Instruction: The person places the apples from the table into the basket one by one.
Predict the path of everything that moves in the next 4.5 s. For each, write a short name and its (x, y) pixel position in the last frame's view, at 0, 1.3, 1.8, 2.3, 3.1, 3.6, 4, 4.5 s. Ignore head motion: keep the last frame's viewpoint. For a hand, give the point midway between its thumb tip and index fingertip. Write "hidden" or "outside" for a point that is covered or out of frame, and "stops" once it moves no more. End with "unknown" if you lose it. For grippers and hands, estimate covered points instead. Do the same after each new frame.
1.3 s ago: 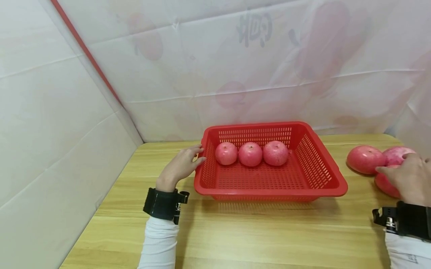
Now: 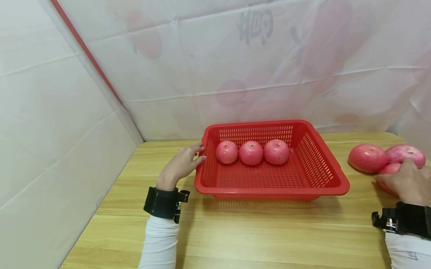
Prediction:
pinkish-red apple: (395, 179) (391, 167) (384, 162) (374, 156) (361, 143) (352, 139) (341, 136) (330, 135)
right hand: (401, 174) (402, 159) (392, 153) (381, 145) (369, 132) (359, 127) (345, 124) (331, 124)

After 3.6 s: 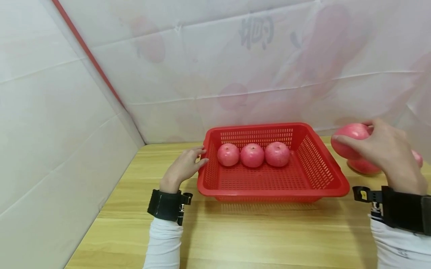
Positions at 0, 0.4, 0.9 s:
pinkish-red apple: (351, 141) (341, 139) (329, 138)
right hand: (358, 129) (345, 127) (331, 127)

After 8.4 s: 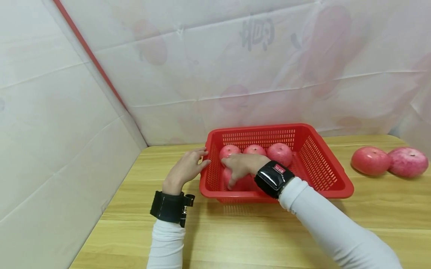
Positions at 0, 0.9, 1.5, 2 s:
right hand: (230, 182) (231, 183) (229, 181) (230, 171)

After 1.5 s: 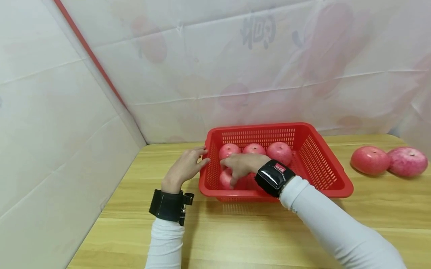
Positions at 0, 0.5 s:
right hand: (228, 180) (229, 170)

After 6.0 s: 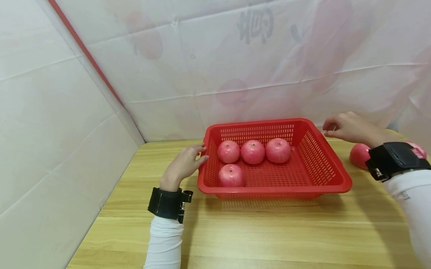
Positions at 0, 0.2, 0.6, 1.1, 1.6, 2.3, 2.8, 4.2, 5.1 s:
pinkish-red apple: (368, 156) (368, 156) (368, 156) (368, 156) (368, 156) (368, 156) (367, 155) (362, 153) (361, 141)
right hand: (330, 134) (335, 134) (343, 136) (349, 138) (353, 142) (360, 149) (357, 156) (352, 154) (355, 139)

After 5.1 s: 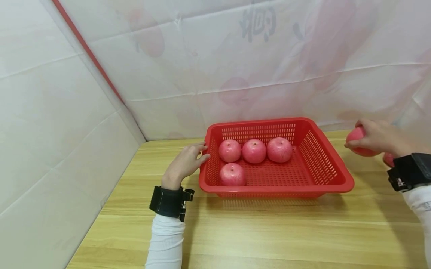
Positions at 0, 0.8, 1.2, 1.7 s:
pinkish-red apple: (364, 141) (356, 133) (352, 130) (344, 128)
right hand: (358, 139) (350, 129) (347, 127) (340, 124)

